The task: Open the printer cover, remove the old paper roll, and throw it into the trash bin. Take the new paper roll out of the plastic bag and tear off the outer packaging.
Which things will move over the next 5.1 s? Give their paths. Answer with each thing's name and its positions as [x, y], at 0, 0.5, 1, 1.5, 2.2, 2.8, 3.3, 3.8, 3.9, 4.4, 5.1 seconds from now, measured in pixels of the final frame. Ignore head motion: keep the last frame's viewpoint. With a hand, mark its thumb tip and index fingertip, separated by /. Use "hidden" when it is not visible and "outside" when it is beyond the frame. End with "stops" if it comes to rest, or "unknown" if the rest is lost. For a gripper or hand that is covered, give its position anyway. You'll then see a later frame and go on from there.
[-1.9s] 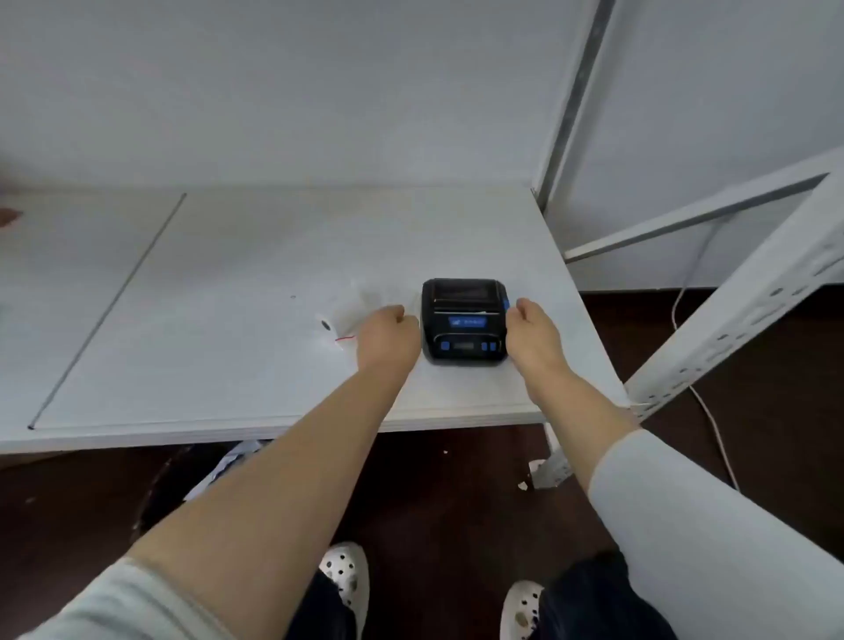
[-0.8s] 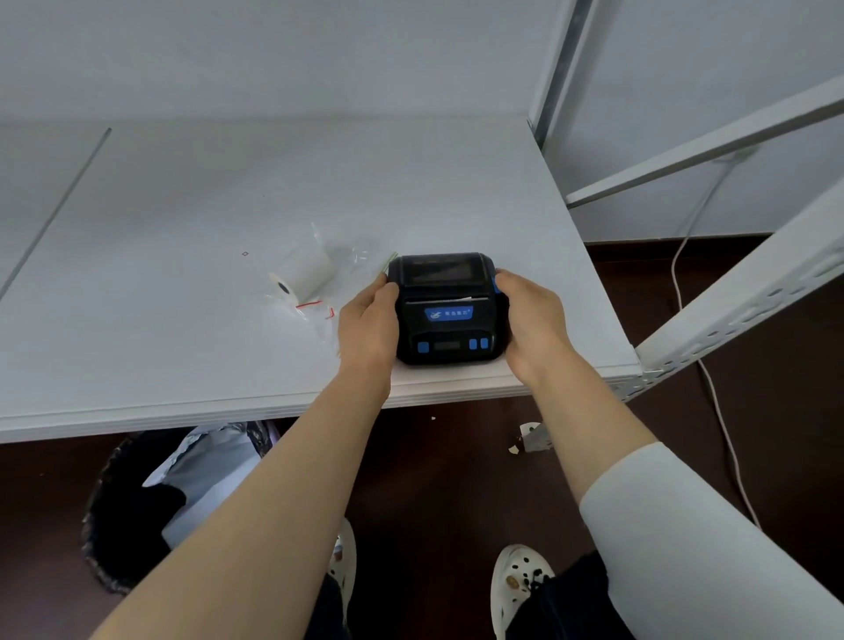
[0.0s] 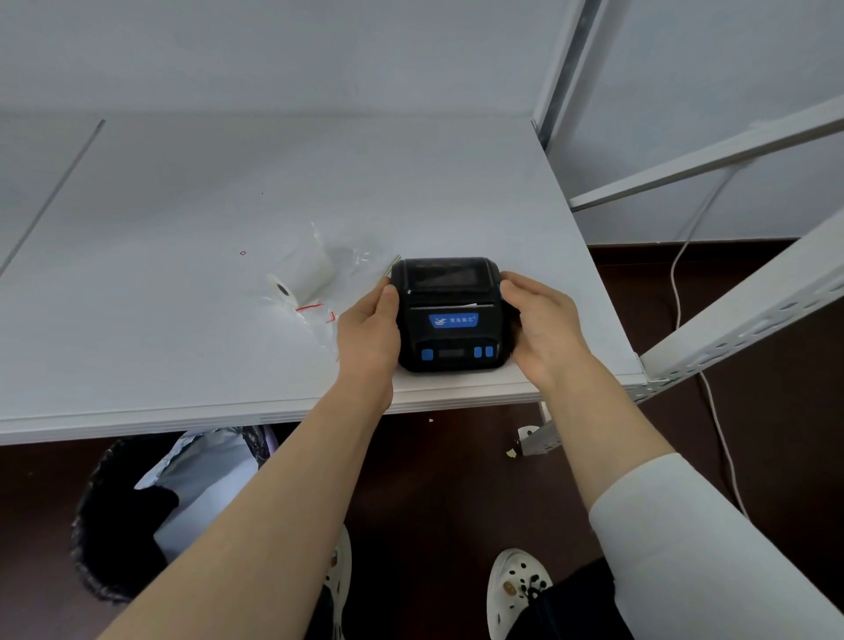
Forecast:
nearly used-up paper roll: hidden hidden [437, 268] [428, 262] [403, 235] [117, 436] [124, 557] hidden hidden hidden hidden
full white paper roll: [302, 277] [302, 277] [302, 277] [302, 277] [302, 277] [302, 277] [302, 277] [302, 277] [302, 277] [303, 270] [237, 288]
clear plastic zip bag: [328, 281] [328, 281] [328, 281] [328, 281] [328, 281] [328, 281] [328, 281] [328, 281] [328, 281] [330, 298] [276, 303]
left hand: [388, 290]/[400, 276] [384, 286]/[402, 281] [391, 290]/[405, 300] [411, 283]/[395, 253] [373, 272]/[348, 223] [123, 459]/[115, 428] [51, 487]/[46, 513] [151, 333]/[179, 343] [206, 306]/[214, 326] [320, 280]/[294, 279] [249, 300]/[212, 282]
right hand: [497, 286]/[488, 273] [496, 289]/[492, 273] [504, 271]/[501, 262] [460, 254]/[459, 232] [435, 228]/[431, 216] [140, 419]/[138, 412] [161, 440]/[142, 405] [287, 359]/[268, 344] [321, 340]/[303, 328] [369, 303]/[343, 286] [317, 310]/[321, 326]

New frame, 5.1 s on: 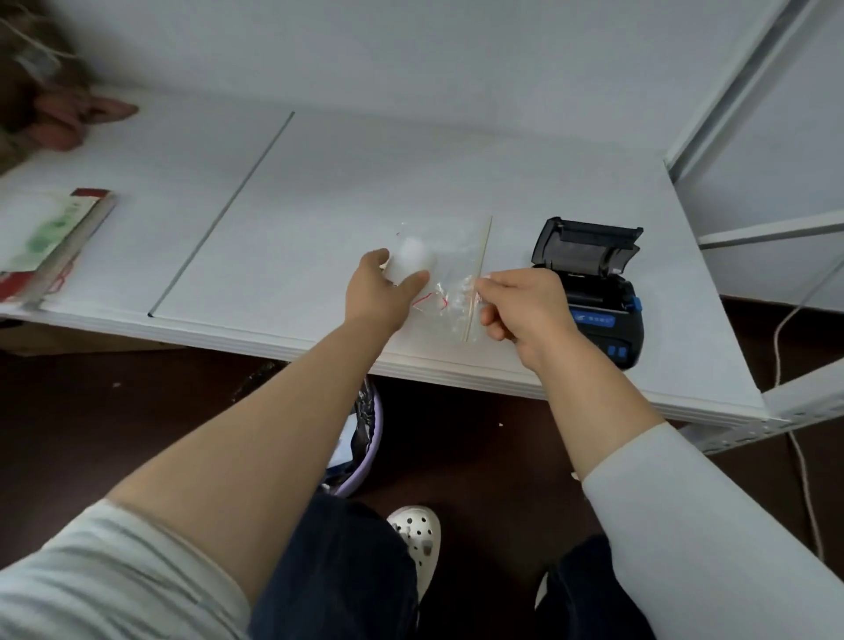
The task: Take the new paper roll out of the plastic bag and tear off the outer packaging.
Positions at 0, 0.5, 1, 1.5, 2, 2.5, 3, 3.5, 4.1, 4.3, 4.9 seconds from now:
full white paper roll: [409, 260] hidden hidden hidden hidden hidden hidden [445, 276] [434, 297] [441, 301] [446, 299]
clear plastic zip bag: [442, 277] [469, 275] [473, 272] [467, 269] [468, 268] [459, 264] [460, 262] [468, 301] [447, 286] [437, 284] [438, 283]
red-bordered white sticker: hidden hidden hidden hidden hidden hidden hidden hidden [432, 289] [450, 295] [460, 293]
left hand: [421, 271]/[387, 252] [450, 274]/[454, 259] [476, 263]/[481, 271] [466, 257]/[463, 262] [463, 259]/[474, 276] [429, 257]/[422, 239] [416, 234]/[428, 243] [455, 291]/[424, 296] [401, 269]/[413, 287] [386, 280]/[396, 255] [425, 290]/[435, 284]
right hand: [480, 288]/[477, 303] [481, 279]/[481, 279] [474, 280]/[475, 280] [474, 277]/[472, 281] [472, 275]/[473, 273] [494, 267]/[503, 247] [516, 262]/[497, 251] [507, 236]/[508, 237] [489, 250]/[486, 256] [479, 267]/[481, 246] [487, 306]/[463, 301]

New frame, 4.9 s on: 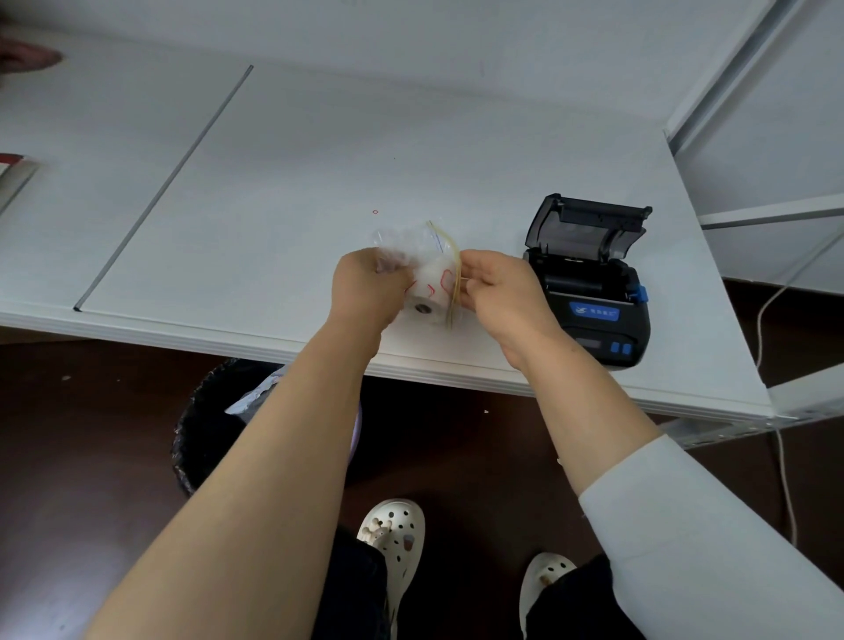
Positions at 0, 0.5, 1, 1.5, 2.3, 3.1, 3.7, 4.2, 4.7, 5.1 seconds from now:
full white paper roll: [430, 289] [440, 283] [435, 287] [476, 242] [468, 256] [462, 259] [463, 261] [463, 263] [465, 267] [464, 274]
clear plastic zip bag: [421, 271] [416, 256] [402, 257] [396, 221] [361, 233] stops
red-bordered white sticker: [446, 281] [443, 283] [430, 294] [476, 242] [483, 260] [480, 268] [479, 269] [478, 270] [477, 278] [474, 284]
left hand: [406, 278]/[416, 271] [408, 279]/[409, 257] [400, 265]/[386, 268] [382, 244]/[351, 198] [472, 246]/[465, 232] [478, 255]/[463, 228] [481, 253]/[463, 225] [475, 247]/[453, 231] [483, 243]/[452, 219] [486, 248]/[452, 225]
right hand: [477, 297]/[449, 290] [444, 295]/[452, 252] [423, 316]/[448, 268] [467, 271]/[502, 227] [498, 251]/[493, 236] [489, 258]/[491, 254] [483, 260]/[487, 250] [486, 256]/[488, 241] [489, 268]/[487, 264] [485, 275]/[489, 275]

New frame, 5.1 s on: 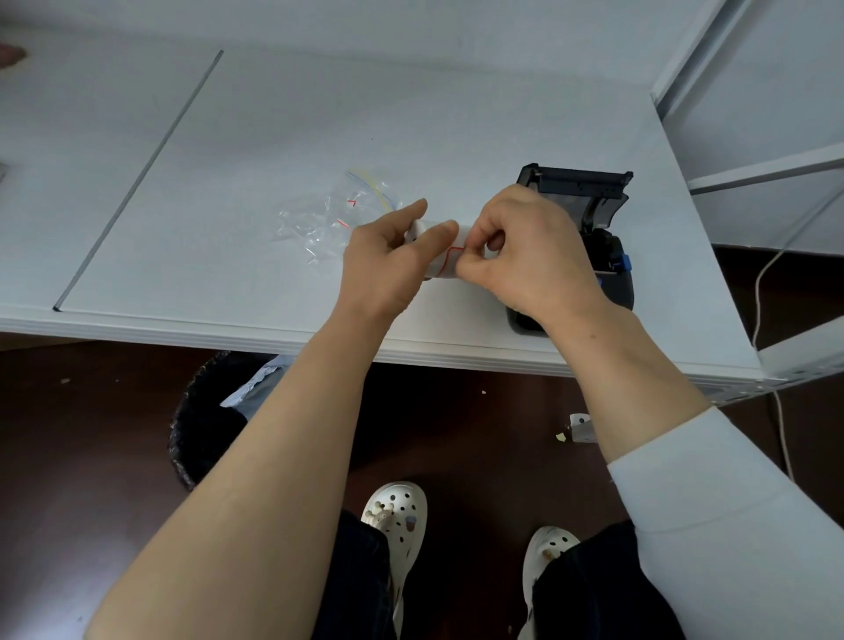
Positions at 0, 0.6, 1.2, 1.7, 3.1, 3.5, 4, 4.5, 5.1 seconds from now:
full white paper roll: [440, 251] [441, 252] [440, 253] [441, 258] [439, 273] [438, 277] [434, 278] stops
red-bordered white sticker: [451, 261] [449, 260] [447, 261] [445, 266] [440, 282] [442, 284] [438, 280] stops
left hand: [459, 223]/[427, 202] [443, 214]/[403, 211] [441, 213]/[408, 212] [439, 205]/[433, 246] [448, 218]/[435, 263] [444, 219]/[435, 271] [436, 218]/[428, 274] [436, 217]/[426, 275] [424, 216]/[416, 270]
right hand: [462, 251]/[466, 250] [464, 249]/[460, 230] [454, 247]/[454, 238] [451, 247]/[450, 241] [452, 269]/[452, 263] [453, 275]/[455, 268] [449, 273]/[438, 249] [448, 266]/[442, 263] [448, 265]/[443, 262]

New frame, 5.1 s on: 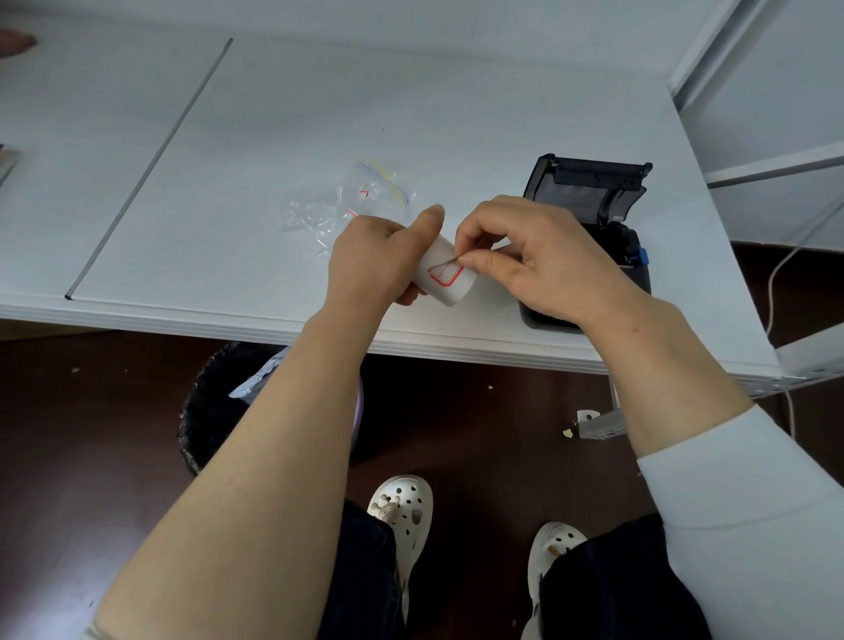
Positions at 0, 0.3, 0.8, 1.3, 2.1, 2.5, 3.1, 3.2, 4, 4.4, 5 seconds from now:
full white paper roll: [442, 269] [439, 267] [433, 260] [434, 255] [450, 244] [449, 243] [452, 240] [455, 235] [451, 213] stops
red-bordered white sticker: [446, 272] [444, 269] [445, 255] [454, 225] [474, 226] [473, 228] [476, 232] [477, 226] [475, 246] stops
left hand: [439, 205]/[429, 261] [432, 205]/[426, 258] [421, 199]/[415, 250] [419, 195]/[415, 247] [456, 224]/[453, 234] [445, 235]/[451, 235] [468, 220]/[459, 235] [467, 218]/[464, 233] [470, 241]/[451, 200] [478, 244]/[455, 200] [471, 239]/[450, 200]
right hand: [463, 256]/[458, 253] [463, 254]/[459, 251] [467, 243]/[463, 242] [464, 257]/[469, 216] [473, 229]/[484, 188] [472, 234]/[477, 195] [472, 232]/[480, 190] [476, 227]/[486, 186] [478, 225]/[476, 219] [481, 240]/[482, 234] [475, 241]/[482, 236]

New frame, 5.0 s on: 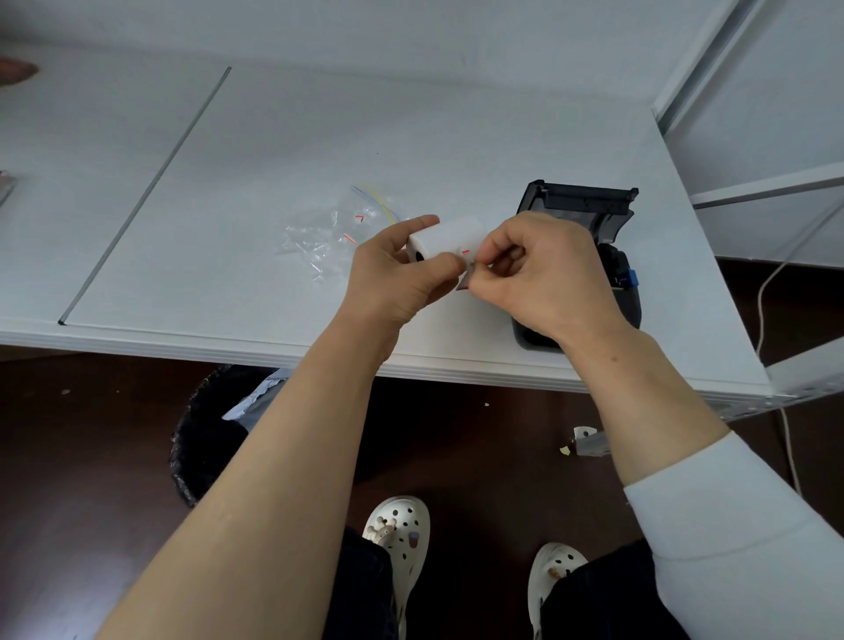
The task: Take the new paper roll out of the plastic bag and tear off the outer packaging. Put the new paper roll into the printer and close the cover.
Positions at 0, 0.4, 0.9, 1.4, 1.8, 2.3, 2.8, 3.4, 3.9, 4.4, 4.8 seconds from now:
full white paper roll: [446, 241] [440, 236] [321, 187] [268, 201] [281, 208] [315, 210] [453, 214] [615, 215] [583, 244] [572, 250] [571, 266]
red-bordered white sticker: [467, 274] [461, 269] [431, 247] [340, 206] [344, 248] [357, 240] stops
left hand: [464, 264]/[443, 225] [453, 253]/[430, 221] [334, 190]/[315, 188] [280, 200]/[275, 205] [290, 208]/[290, 214] [323, 209]/[322, 212] [450, 218]/[453, 216] [621, 215]/[568, 184] [568, 240]/[562, 203] [559, 244]/[549, 216] [547, 248]/[555, 250]
right hand: [467, 266]/[474, 261] [475, 276]/[472, 269] [437, 249]/[455, 238] [336, 201]/[348, 219] [341, 244]/[354, 237] [371, 235]/[362, 227] [502, 188]/[478, 205] [650, 207]/[644, 215] [608, 241]/[614, 218] [592, 247]/[595, 217] [606, 257]/[591, 265]

